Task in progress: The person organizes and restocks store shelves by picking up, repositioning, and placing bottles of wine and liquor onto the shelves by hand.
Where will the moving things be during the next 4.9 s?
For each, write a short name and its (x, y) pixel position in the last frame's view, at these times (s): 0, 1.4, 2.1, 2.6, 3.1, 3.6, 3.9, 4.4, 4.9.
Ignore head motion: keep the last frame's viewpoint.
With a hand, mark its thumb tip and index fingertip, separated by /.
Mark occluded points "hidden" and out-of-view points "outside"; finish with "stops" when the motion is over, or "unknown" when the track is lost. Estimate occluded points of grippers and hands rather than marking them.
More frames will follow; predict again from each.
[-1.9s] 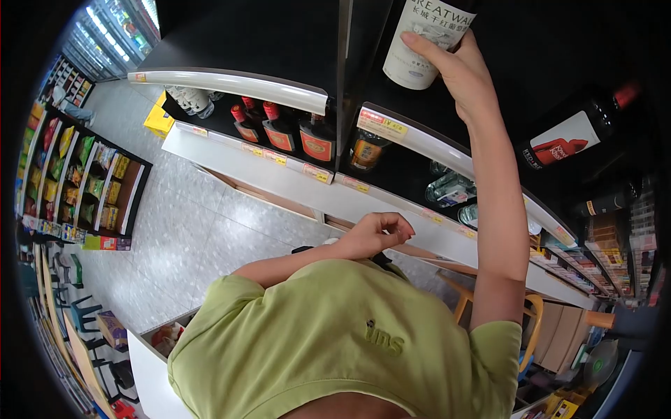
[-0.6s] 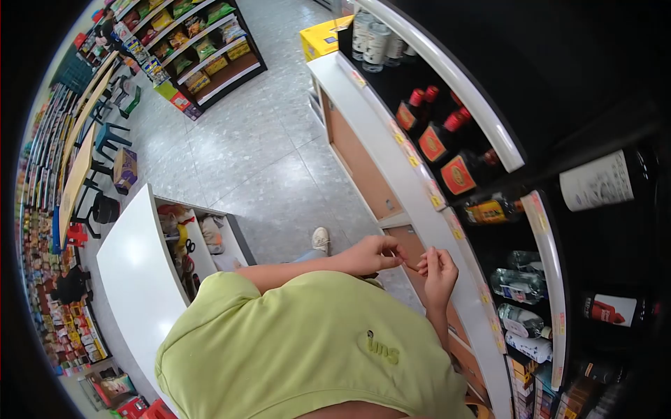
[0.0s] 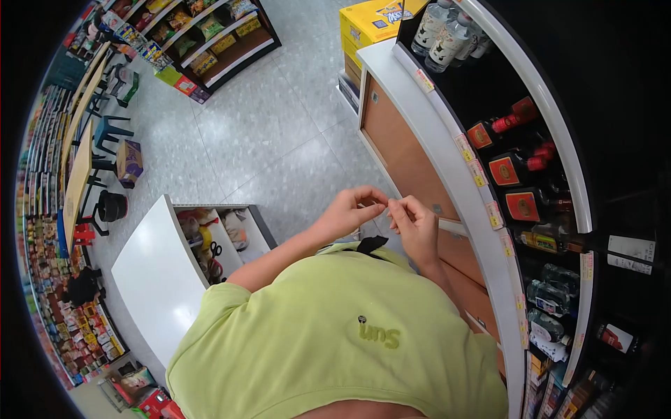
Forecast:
clear liquor bottle with illustrated white label: (447, 45) (447, 45) (447, 45) (445, 47) (441, 52) (451, 66) (522, 34) outside outside
left hand: (382, 208)/(385, 207) (435, 140)/(434, 139) (401, 89)/(406, 91) (358, 56)/(363, 60) (376, 59)/(383, 61) (402, 59)/(406, 16) (400, 56)/(404, 26) (390, 55)/(397, 40) (376, 53)/(379, 38)
right hand: (392, 202)/(391, 215) (443, 132)/(442, 145) (461, 27)/(473, 30) (447, 13)/(463, 16) (430, 27)/(436, 29) outside/(484, 4) unknown

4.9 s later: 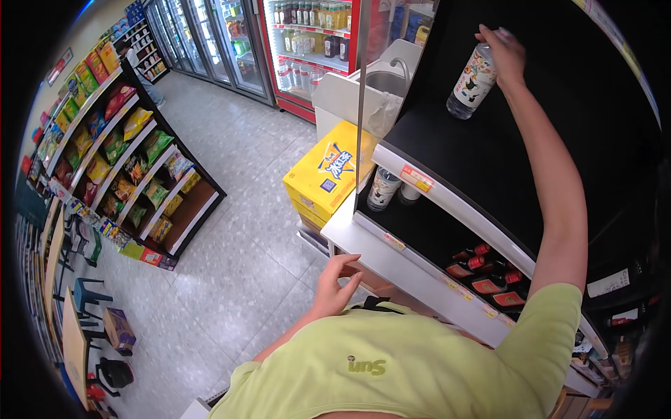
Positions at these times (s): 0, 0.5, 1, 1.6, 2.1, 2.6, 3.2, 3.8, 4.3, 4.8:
clear liquor bottle with illustrated white label: (475, 78) (470, 79) (463, 108) (494, 108) stops
clear liquor bottle with illustrated white label: (384, 188) (384, 188) (384, 188) (388, 192) (391, 193) (391, 195) (419, 269) (485, 134) (474, 94) (460, 84)
left hand: (361, 275)/(358, 257) (364, 274)/(362, 256) (377, 270)/(375, 249) (400, 194)/(388, 167) (412, 181)/(407, 167) (412, 190)/(406, 180) (411, 305)/(393, 291) (505, 106)/(505, 84) (505, 56)/(490, 53) (488, 47)/(470, 44)
right hand: (482, 27)/(484, 33) (470, 30)/(476, 32) (490, 51)/(507, 47) (423, 291)/(421, 288) (422, 300)/(419, 297) (412, 300)/(409, 299) (408, 294)/(405, 293) stops

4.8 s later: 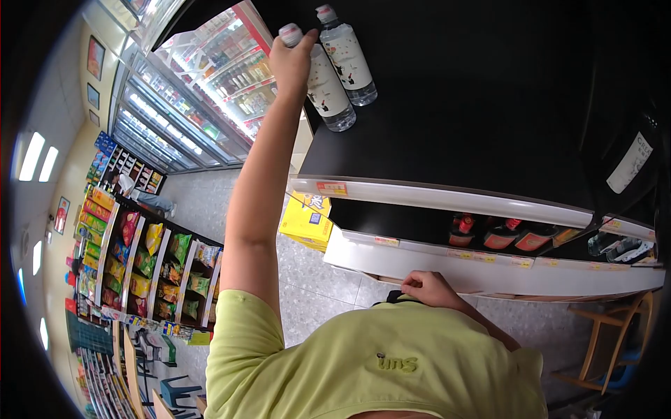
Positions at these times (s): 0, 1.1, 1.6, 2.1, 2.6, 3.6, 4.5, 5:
clear liquor bottle with illustrated white label: (347, 59) (347, 59) (347, 59) (347, 55) (353, 65) (345, 99) stops
clear liquor bottle with illustrated white label: (322, 83) (320, 63) (319, 57) (329, 103) stops
clear liquor bottle with white label: (382, 193) (382, 193) (382, 193) (382, 193) (382, 193) (382, 193) (384, 203) (374, 246)
left hand: (314, 34)/(304, 43) (344, 91)/(325, 95) (341, 101)/(336, 97) (361, 105)/(358, 98) (363, 102)/(359, 93) (341, 284)/(340, 281) (341, 283)/(339, 281) (352, 286)/(350, 284)
right hand: (403, 289)/(405, 286) (396, 288)/(399, 284) (397, 290)/(400, 287) (399, 289)/(402, 286) (399, 287)/(401, 286) (378, 189)/(386, 175) (382, 195)/(397, 182) (367, 256)/(375, 237)

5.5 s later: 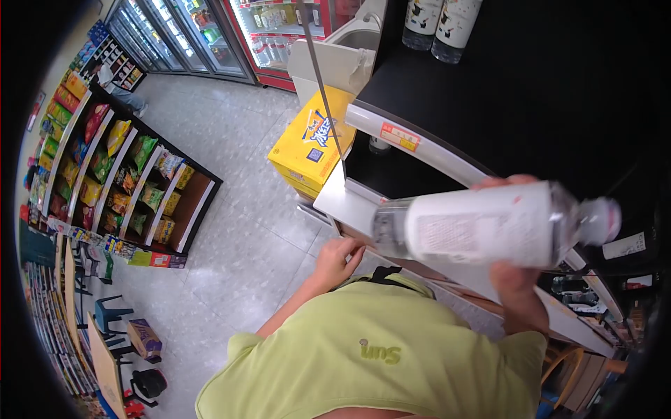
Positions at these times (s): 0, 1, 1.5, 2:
clear liquor bottle with white label: (488, 225) (453, 26) (418, 15) (367, 38)
left hand: (361, 251)/(358, 249) (350, 258)/(349, 256) (356, 256)/(354, 253) (375, 238)/(372, 217)
right hand: (493, 269)/(510, 174) (440, 15)/(459, 9) (406, 7)/outside (436, 175)/(427, 145)

